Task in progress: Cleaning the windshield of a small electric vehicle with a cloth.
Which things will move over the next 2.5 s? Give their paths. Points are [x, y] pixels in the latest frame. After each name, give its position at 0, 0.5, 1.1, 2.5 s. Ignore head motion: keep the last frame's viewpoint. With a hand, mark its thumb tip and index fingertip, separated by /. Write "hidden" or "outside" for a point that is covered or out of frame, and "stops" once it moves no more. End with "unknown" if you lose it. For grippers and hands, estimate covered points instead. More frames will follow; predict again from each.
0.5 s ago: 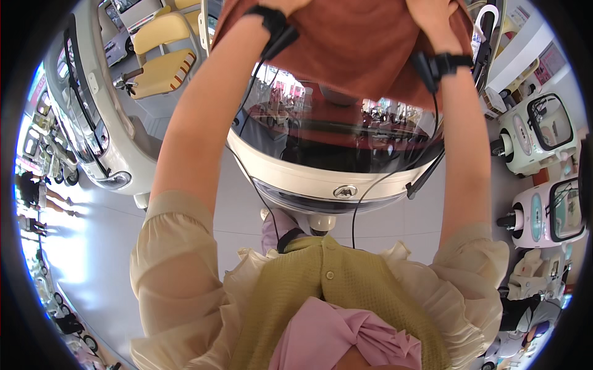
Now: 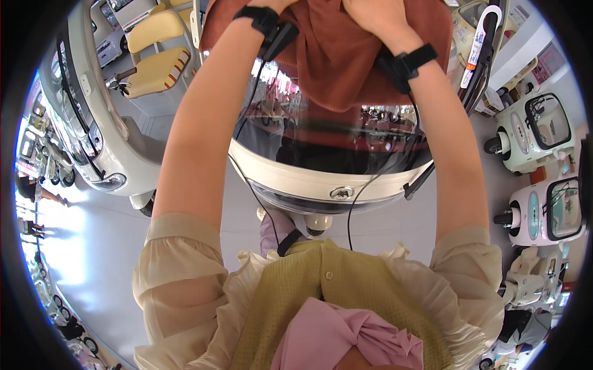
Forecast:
rust-brown cleaning cloth: [329, 46] [316, 88] [331, 13] [303, 149]
left hand: outside [288, 76]/[293, 48] outside [284, 160]/[282, 150]
right hand: outside [335, 91]/[325, 71] outside [297, 136]/[289, 126]

